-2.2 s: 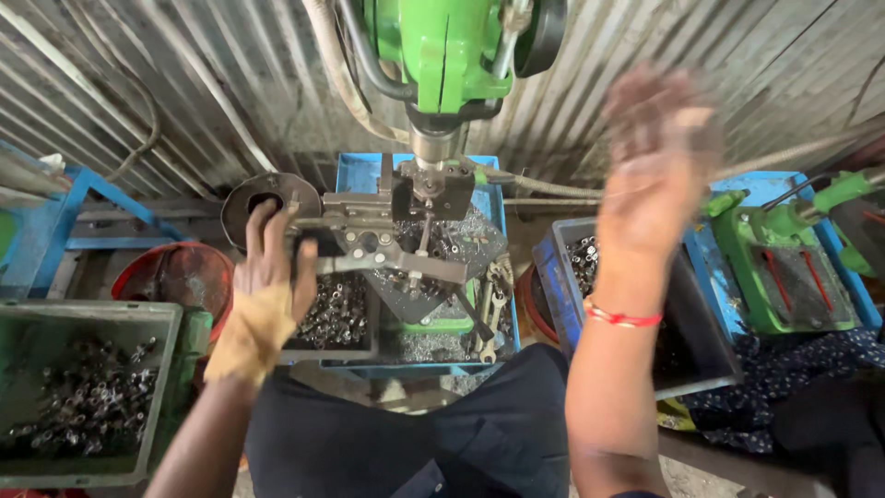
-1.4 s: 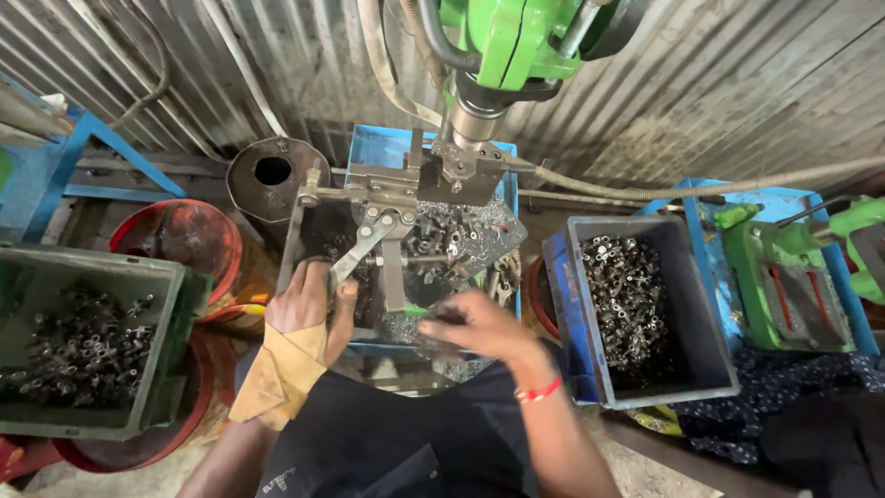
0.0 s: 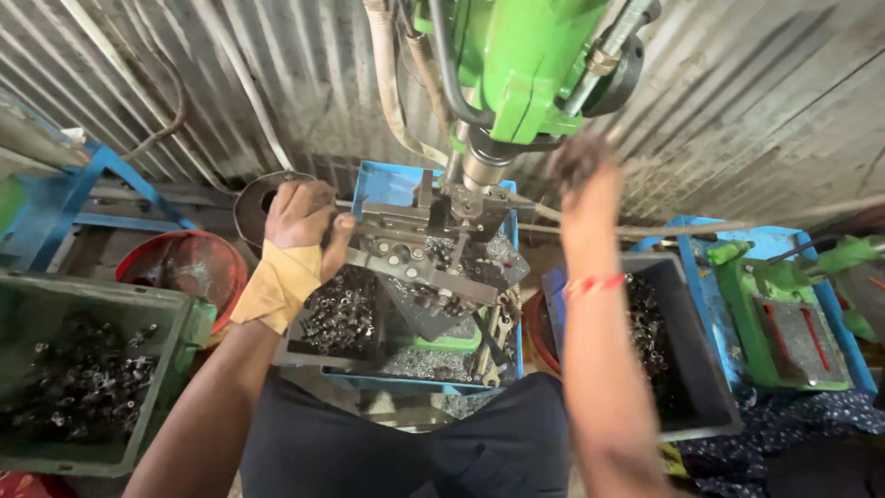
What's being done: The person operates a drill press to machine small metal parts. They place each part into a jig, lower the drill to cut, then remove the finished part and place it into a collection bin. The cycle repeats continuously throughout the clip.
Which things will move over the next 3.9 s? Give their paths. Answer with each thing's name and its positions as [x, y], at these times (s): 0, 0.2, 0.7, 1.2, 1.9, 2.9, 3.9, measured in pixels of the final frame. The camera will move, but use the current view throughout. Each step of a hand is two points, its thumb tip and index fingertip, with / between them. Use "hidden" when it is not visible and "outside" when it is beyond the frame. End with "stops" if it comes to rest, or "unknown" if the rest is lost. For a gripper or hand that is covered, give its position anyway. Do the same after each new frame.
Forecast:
flat steel toggle clamp lever: [353, 256] [350, 253] [352, 255] [352, 256] [354, 257] [365, 289] [363, 290]
black drill press feed handle: hidden hidden [700, 97] [689, 113] [683, 132] hidden hidden
left hand: [351, 219]/[341, 210] [351, 220]/[337, 217] [352, 215]/[338, 217] [352, 217]/[339, 214] [350, 214]/[343, 212] [359, 322]/[340, 314] [359, 319]/[338, 314]
right hand: [605, 139]/[585, 131] outside outside/[854, 97] outside/[812, 199] outside/[754, 255] [471, 226]/[460, 226] [469, 299]/[476, 293]

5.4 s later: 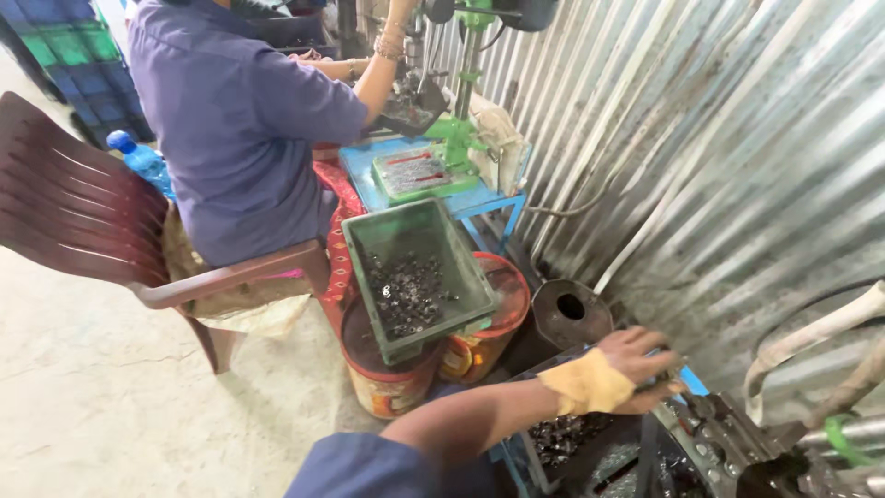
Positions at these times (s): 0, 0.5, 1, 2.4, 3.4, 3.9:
flat steel toggle clamp lever: [666, 412] [682, 412] hidden [670, 411] [646, 436] [645, 435]
left hand: [676, 392]/[665, 371] [700, 393]/[679, 380] [686, 391]/[671, 380] [692, 384]/[686, 377] [624, 447]/[615, 430] [623, 447]/[611, 429]

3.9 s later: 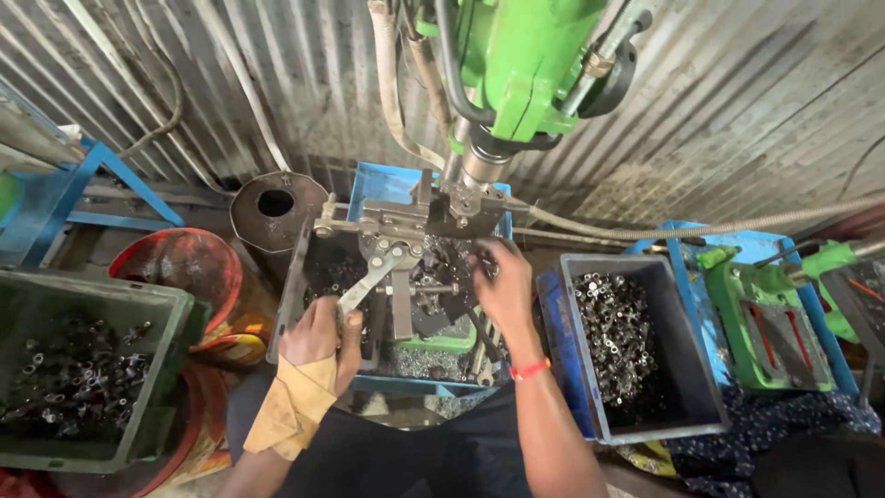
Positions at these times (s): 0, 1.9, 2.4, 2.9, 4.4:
flat steel toggle clamp lever: [362, 286] [354, 248] [356, 251] [356, 252] [364, 283]
small metal ring part: [474, 253] hidden hidden hidden [464, 223]
left hand: [356, 315]/[339, 311] [347, 214]/[337, 206] [347, 214]/[337, 211] [346, 213]/[340, 213] [345, 315]/[337, 304]
right hand: [470, 258]/[476, 245] outside outside/[819, 147] outside/[778, 216] [472, 226]/[463, 223]

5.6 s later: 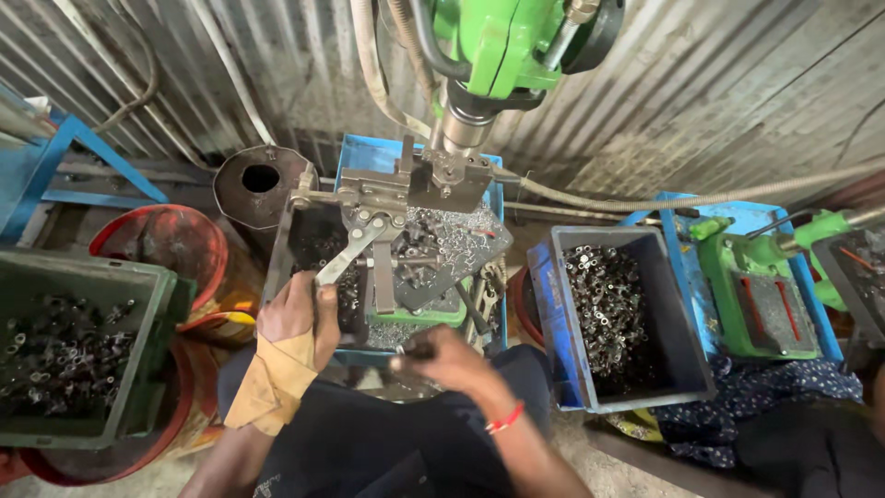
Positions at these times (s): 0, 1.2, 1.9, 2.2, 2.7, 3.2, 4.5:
flat steel toggle clamp lever: [346, 257] [345, 258] [335, 255] [341, 251] [334, 256] [340, 253] [344, 224]
small metal ring part: hidden [445, 198] [450, 192] [475, 218] [464, 208] [455, 199] hidden
left hand: [327, 287]/[318, 278] [327, 286]/[319, 278] [306, 266]/[300, 277] [308, 266]/[302, 278] [312, 266]/[300, 279] [309, 264]/[299, 280] [327, 184]/[316, 187]
right hand: [394, 365]/[404, 360] [444, 209]/[453, 198] [454, 199]/[449, 190] [464, 226]/[467, 209] [478, 222]/[477, 195] [460, 202]/[462, 194] unknown

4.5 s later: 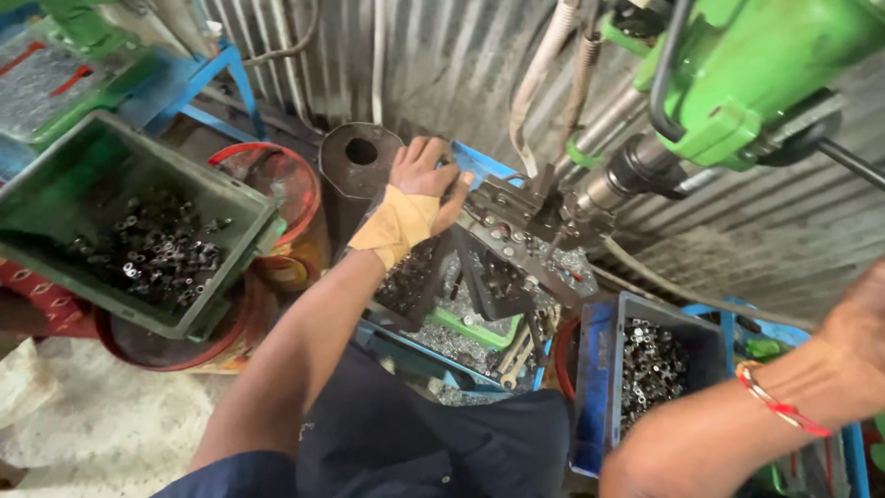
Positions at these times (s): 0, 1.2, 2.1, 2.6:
flat steel toggle clamp lever: [467, 221] [460, 219] [454, 253] [455, 253]
left hand: [468, 182]/[456, 181] [464, 181]/[460, 174] [434, 277]/[426, 265] [437, 276]/[427, 266]

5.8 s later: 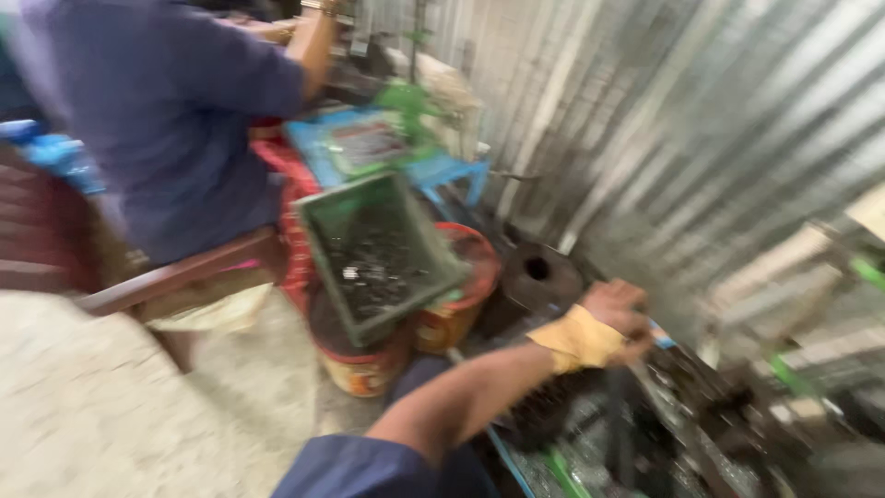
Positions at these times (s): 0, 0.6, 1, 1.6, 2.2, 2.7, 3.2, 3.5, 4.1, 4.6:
flat steel toggle clamp lever: [644, 376] [631, 370] [615, 391] [615, 390] [615, 391] [613, 388] [638, 366] stops
small metal ring part: hidden hidden hidden [677, 474] [720, 456] [732, 432] hidden hidden hidden hidden
left hand: [652, 343]/[640, 334] [636, 346]/[643, 331] [592, 400]/[580, 389] [593, 398]/[582, 387] [595, 398]/[582, 388] [591, 388]/[577, 382] [660, 331]/[648, 325] stops

